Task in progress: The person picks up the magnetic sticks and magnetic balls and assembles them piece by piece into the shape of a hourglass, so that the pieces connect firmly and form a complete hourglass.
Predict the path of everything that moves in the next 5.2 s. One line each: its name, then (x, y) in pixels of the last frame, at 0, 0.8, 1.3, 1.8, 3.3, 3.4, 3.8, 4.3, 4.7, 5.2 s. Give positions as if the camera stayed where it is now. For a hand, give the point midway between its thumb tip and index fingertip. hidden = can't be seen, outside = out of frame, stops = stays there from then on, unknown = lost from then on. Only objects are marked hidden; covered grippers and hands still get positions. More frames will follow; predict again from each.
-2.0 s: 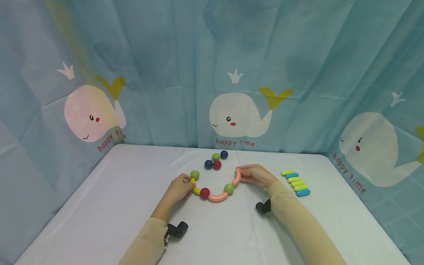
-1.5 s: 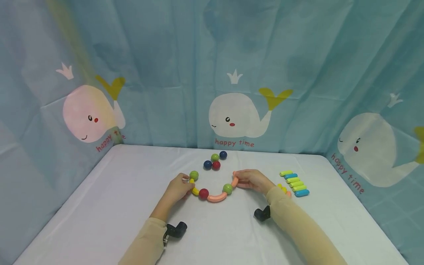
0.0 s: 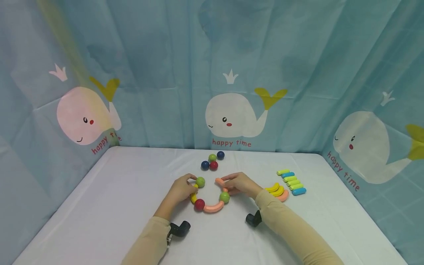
pink curved magnetic stick: (223, 185) (220, 187) (228, 187) (232, 187) stops
pink curved magnetic stick: (214, 209) (216, 212) (222, 212) (219, 207) stops
yellow curved magnetic stick: (194, 194) (199, 195) (208, 190) (211, 185) stops
red magnetic ball: (199, 205) (201, 209) (208, 206) (208, 197) stops
green magnetic ball: (200, 182) (207, 185) (216, 184) (222, 181) stops
green magnetic ball: (225, 197) (227, 200) (234, 201) stops
left hand: (192, 186) (199, 188) (201, 198) (204, 193) stops
right hand: (218, 184) (216, 188) (226, 189) (229, 189) (302, 183) (306, 186) (308, 191) (304, 190) (302, 191) (301, 193)

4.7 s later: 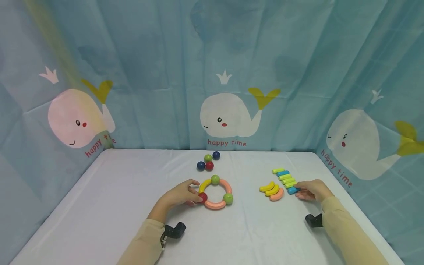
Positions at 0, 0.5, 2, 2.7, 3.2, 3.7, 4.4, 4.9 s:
blue straight magnetic stick: (293, 190) (294, 193) (219, 185) (212, 189) stops
right hand: (297, 189) (296, 190) (217, 182) (209, 187) (207, 188) (229, 176) (276, 175) (292, 180)

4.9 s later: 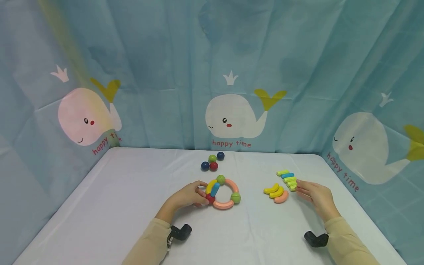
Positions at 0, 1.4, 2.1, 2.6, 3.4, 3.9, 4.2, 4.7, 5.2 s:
lime straight magnetic stick: (293, 188) (294, 188) (280, 181) (255, 184) (238, 187) (235, 189) stops
right hand: (296, 183) (298, 187) (283, 179) (253, 179) (234, 184) (229, 187) (228, 189) (229, 185) (233, 190)

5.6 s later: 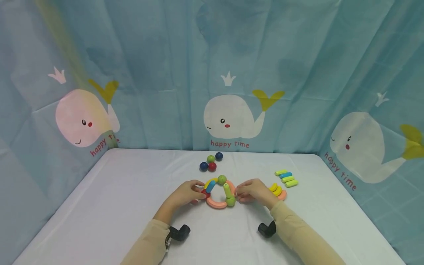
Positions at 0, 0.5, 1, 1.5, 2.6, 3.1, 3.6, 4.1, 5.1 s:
lime straight magnetic stick: (291, 183) (291, 183) (291, 183) (291, 183) (290, 183) (264, 178) (239, 174) (228, 174) (220, 179)
right hand: (234, 190) (281, 172) (296, 182) (294, 183) (291, 182) (264, 176) (238, 173) (226, 173) (225, 185)

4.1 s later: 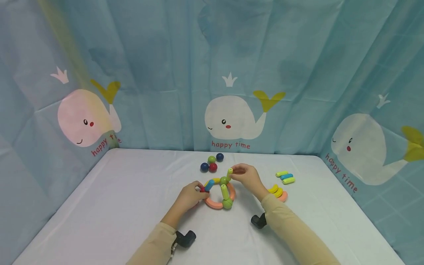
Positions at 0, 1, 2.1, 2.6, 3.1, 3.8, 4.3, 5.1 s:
lime straight magnetic stick: (229, 174) (221, 180) stops
left hand: (202, 194) (202, 197) (203, 196) (207, 191) (211, 190) stops
right hand: (226, 174) (226, 186) (228, 198) (223, 190) (219, 187) stops

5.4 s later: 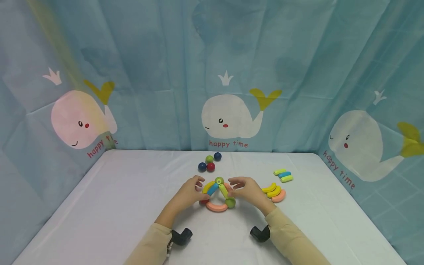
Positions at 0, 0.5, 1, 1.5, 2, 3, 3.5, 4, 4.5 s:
dark blue magnetic ball: (202, 167) (202, 167) (202, 167) (202, 169) (203, 169) (218, 179) (220, 182) stops
left hand: (204, 191) (194, 182) (194, 164) (196, 168) (197, 169) (215, 181) (217, 185) (203, 189) (201, 196)
right hand: (223, 190) (228, 197) stops

